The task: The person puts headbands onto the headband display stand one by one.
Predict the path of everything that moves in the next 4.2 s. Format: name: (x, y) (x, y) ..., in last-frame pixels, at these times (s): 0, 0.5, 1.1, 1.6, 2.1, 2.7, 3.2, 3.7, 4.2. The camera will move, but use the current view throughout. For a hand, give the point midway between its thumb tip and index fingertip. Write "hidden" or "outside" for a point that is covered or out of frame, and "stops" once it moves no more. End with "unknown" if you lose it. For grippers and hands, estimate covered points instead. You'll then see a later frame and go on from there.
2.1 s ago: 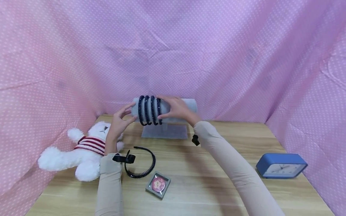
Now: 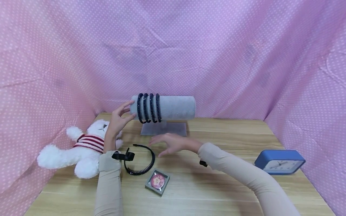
black toothed headband: (140, 160) (140, 160) (141, 160) (147, 157) (154, 154) (161, 152) (164, 145) (170, 141) (186, 129)
right hand: (152, 153) (151, 161) (152, 163) (156, 164) (162, 162) (167, 159) (170, 149) (177, 141) (192, 129)

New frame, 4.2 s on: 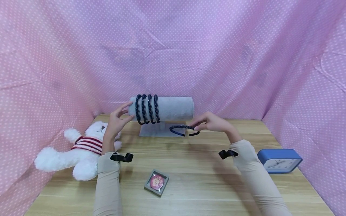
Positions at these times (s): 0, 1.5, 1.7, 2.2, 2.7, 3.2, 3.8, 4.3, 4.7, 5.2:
black toothed headband: (184, 129) (205, 111) (203, 109) (199, 107) (196, 107) (193, 107) stops
right hand: (191, 129) (212, 111) (209, 110) (202, 107) (197, 107) (193, 107) (192, 104) (190, 102) stops

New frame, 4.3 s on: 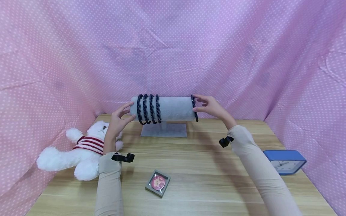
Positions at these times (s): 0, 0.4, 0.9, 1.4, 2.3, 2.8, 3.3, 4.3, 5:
black toothed headband: (195, 107) (194, 108) (193, 108) (193, 108) (191, 108) (190, 109) (186, 109) (176, 109) (171, 109)
right hand: (192, 102) (192, 102) (191, 102) (192, 102) (189, 102) (187, 102) (183, 102) (172, 103) (167, 103)

